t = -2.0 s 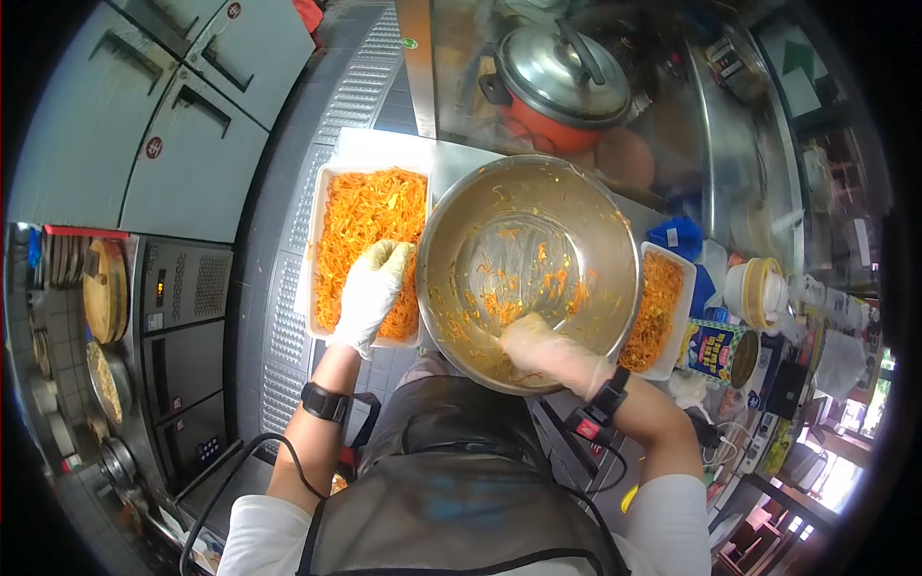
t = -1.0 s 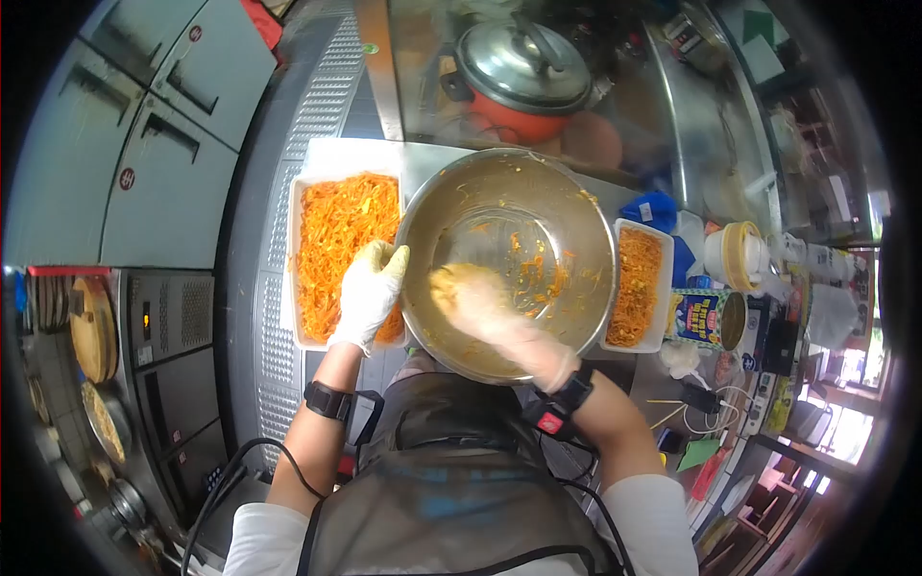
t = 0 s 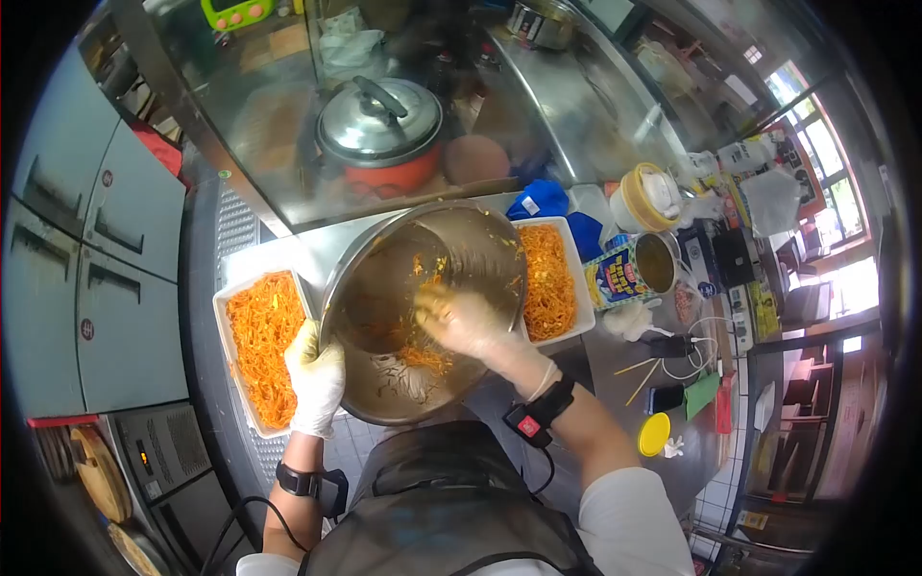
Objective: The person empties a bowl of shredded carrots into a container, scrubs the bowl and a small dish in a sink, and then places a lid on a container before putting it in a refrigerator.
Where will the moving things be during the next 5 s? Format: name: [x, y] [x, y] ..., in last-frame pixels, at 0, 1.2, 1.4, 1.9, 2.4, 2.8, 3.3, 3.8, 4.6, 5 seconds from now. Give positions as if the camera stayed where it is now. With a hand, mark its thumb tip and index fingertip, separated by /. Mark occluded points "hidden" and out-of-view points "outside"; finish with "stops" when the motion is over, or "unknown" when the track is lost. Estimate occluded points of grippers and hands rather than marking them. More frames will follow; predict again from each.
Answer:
large steel mixing bowl: [424, 311] [436, 311] [433, 327] [399, 287] [342, 276] [333, 269] [331, 272] [278, 289] [283, 304] [307, 279]
handful of shredded carrots: [422, 356] [423, 353] [436, 369] [408, 354] [377, 348] [365, 325] [342, 312] [328, 408] [318, 411] [345, 320]
left hand: [332, 337]/[332, 344] [351, 342]/[318, 296] [336, 346]/[332, 352] [277, 363]/[273, 346] [205, 405]/[184, 360] [197, 389]/[187, 397] [198, 392]/[187, 409] [139, 405]/[140, 385] [179, 416]/[168, 396] [189, 407]/[184, 420]
right hand: [423, 317]/[423, 306] [436, 320]/[438, 313] [454, 337]/[446, 331] [371, 213]/[380, 185] [299, 268]/[302, 255] [330, 320]/[314, 303] [325, 338]/[316, 324] outside [367, 571]/[319, 562] [252, 365]/[240, 351]

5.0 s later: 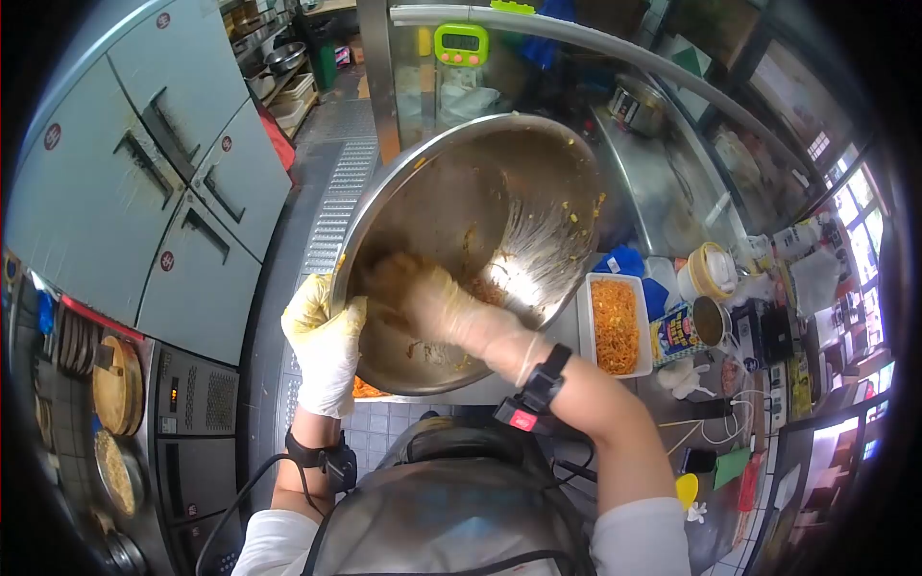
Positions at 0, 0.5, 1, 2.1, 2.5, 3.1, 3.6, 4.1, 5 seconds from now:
large steel mixing bowl: [467, 253] [511, 244] [616, 257] [681, 263] [665, 269] [629, 248] [554, 265] [538, 277] [453, 342]
handful of shredded carrots: [483, 294] [496, 318] [552, 322] [600, 304] [612, 310] [626, 312] [636, 315] [618, 312] hidden
left hand: [358, 300]/[350, 308] [397, 288]/[391, 267] [545, 296]/[548, 284] [644, 294]/[651, 305] [623, 298]/[627, 289] [594, 307]/[604, 318] [509, 359]/[506, 333] [494, 367]/[490, 351] [406, 462]/[393, 460]
right hand: [390, 311]/[383, 296] [485, 287]/[490, 268] [521, 326]/[523, 308] [581, 318]/[582, 300] [602, 316]/[599, 311] [621, 323]/[618, 313] [636, 318]/[633, 308] [603, 329]/[601, 312] [633, 325]/[631, 307]

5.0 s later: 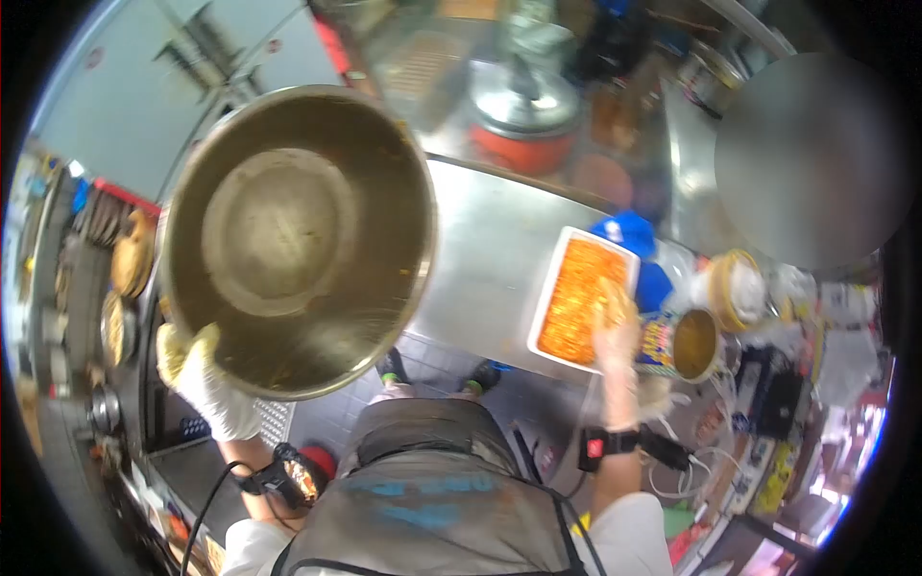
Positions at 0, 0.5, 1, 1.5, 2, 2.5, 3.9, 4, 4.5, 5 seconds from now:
large steel mixing bowl: [297, 240] [147, 286] [131, 253] [143, 172] [205, 102] [269, 23] outside outside outside outside
left hand: [210, 330]/[194, 321] [131, 334]/[127, 341] [122, 298]/[118, 301] [124, 215]/[120, 214] [175, 119]/[174, 117] [240, 33]/[235, 33] outside outside outside outside
right hand: [598, 307]/[602, 285] [541, 290]/[547, 277] [208, 232]/[205, 222] [200, 142]/[195, 156] [268, 103]/[273, 104] [356, 29]/[364, 35] outside outside outside outside

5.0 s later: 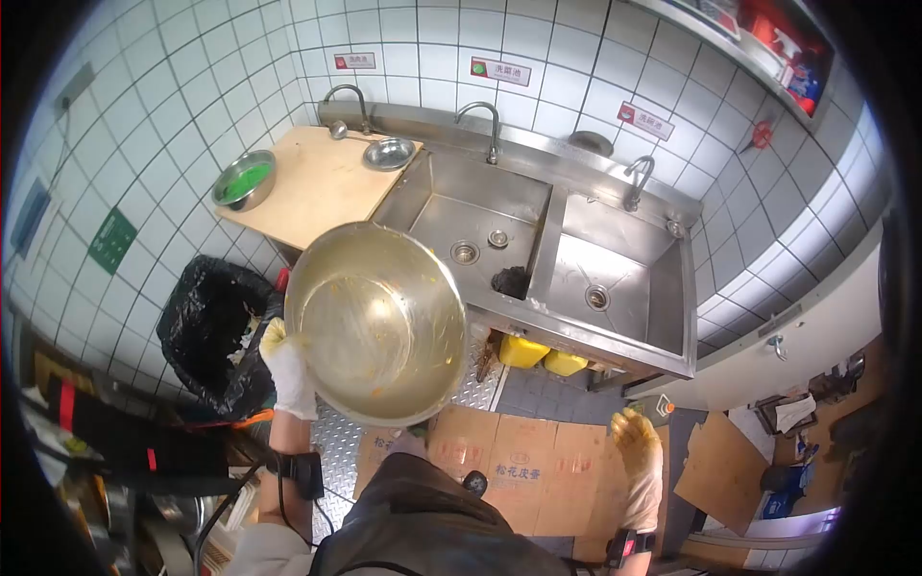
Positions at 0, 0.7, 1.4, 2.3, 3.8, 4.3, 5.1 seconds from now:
large steel mixing bowl: [375, 323] [447, 208] [448, 180] stops
left hand: [308, 340]/[296, 340] [416, 206]/[413, 200] [410, 223]/[406, 222] [450, 142]/[460, 144] [448, 134]/[464, 141] [453, 148]/[460, 156] [454, 143]/[466, 148]
right hand: [646, 416]/[632, 410] [550, 223]/[539, 230] [503, 164]/[499, 166] [490, 163]/[493, 150] [451, 147]/[457, 147] [447, 134]/[449, 142] [451, 131]/[444, 135]

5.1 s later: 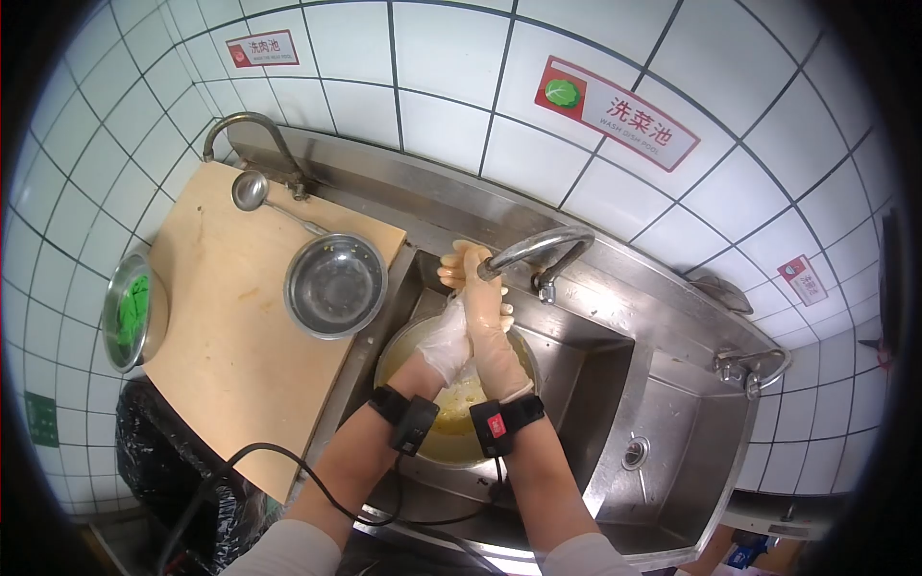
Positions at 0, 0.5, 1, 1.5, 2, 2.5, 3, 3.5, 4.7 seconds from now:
large steel mixing bowl: [457, 390] [457, 390] [457, 390] [457, 390] [457, 390] [457, 390] [461, 386] [456, 387] [476, 409]
left hand: [476, 280]/[502, 290] [491, 301]/[484, 283] [468, 260]/[492, 249] [493, 283]/[482, 256] [476, 291]/[481, 281] [468, 280]/[474, 279] [401, 369]/[399, 357] [387, 395]/[384, 386] [400, 401]/[397, 399]
right hand: [470, 250]/[453, 246] [453, 290]/[467, 279] [495, 267]/[470, 256] [488, 271]/[471, 264] [450, 266]/[444, 282] [460, 316]/[455, 300] [533, 292]/[546, 277] [516, 296]/[527, 293] [539, 437]/[539, 432]

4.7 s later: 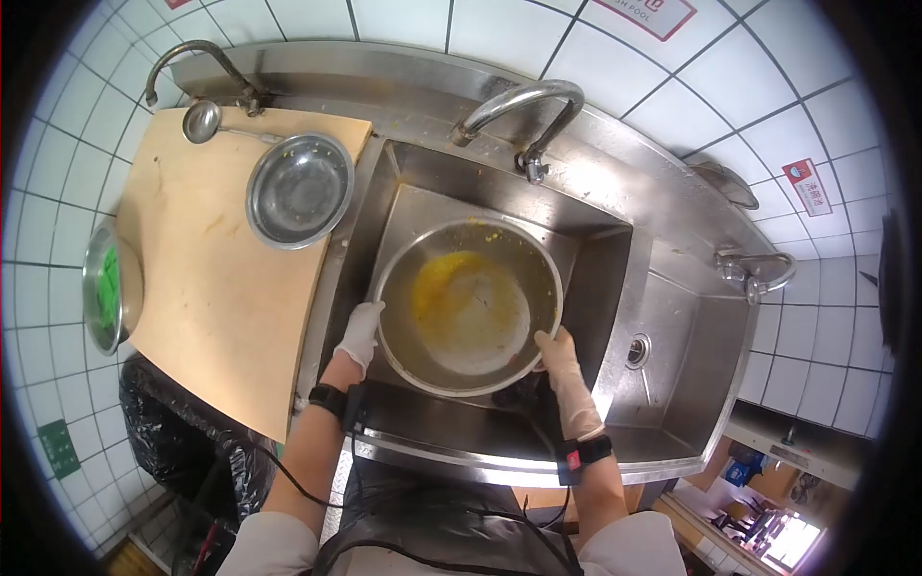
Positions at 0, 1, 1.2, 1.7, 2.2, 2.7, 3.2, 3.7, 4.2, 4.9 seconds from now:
large steel mixing bowl: [468, 307] [483, 326] [459, 310] [489, 335] [437, 359] [442, 346] [429, 300] [442, 269] [465, 271] [454, 276]
small steel dish: [300, 190] [300, 190] [300, 190] [300, 190] [300, 190] [300, 190] [300, 190] [300, 190] [298, 191] [169, 243]
left hand: [385, 308]/[383, 306] [400, 330]/[402, 321] [375, 325]/[376, 317] [402, 336]/[399, 334] [380, 303]/[375, 318] [450, 295]/[434, 318] [440, 309]/[424, 333] [375, 298]/[378, 308] [265, 254]/[285, 254] [154, 312]/[160, 304]
right hand: [538, 334]/[538, 328] [551, 379]/[550, 375] [531, 357]/[529, 353] [571, 361]/[566, 359] [508, 376]/[509, 380] [488, 390]/[482, 400] [480, 362]/[474, 353] [498, 319]/[512, 300] [526, 333]/[532, 320] [512, 356]/[511, 346]

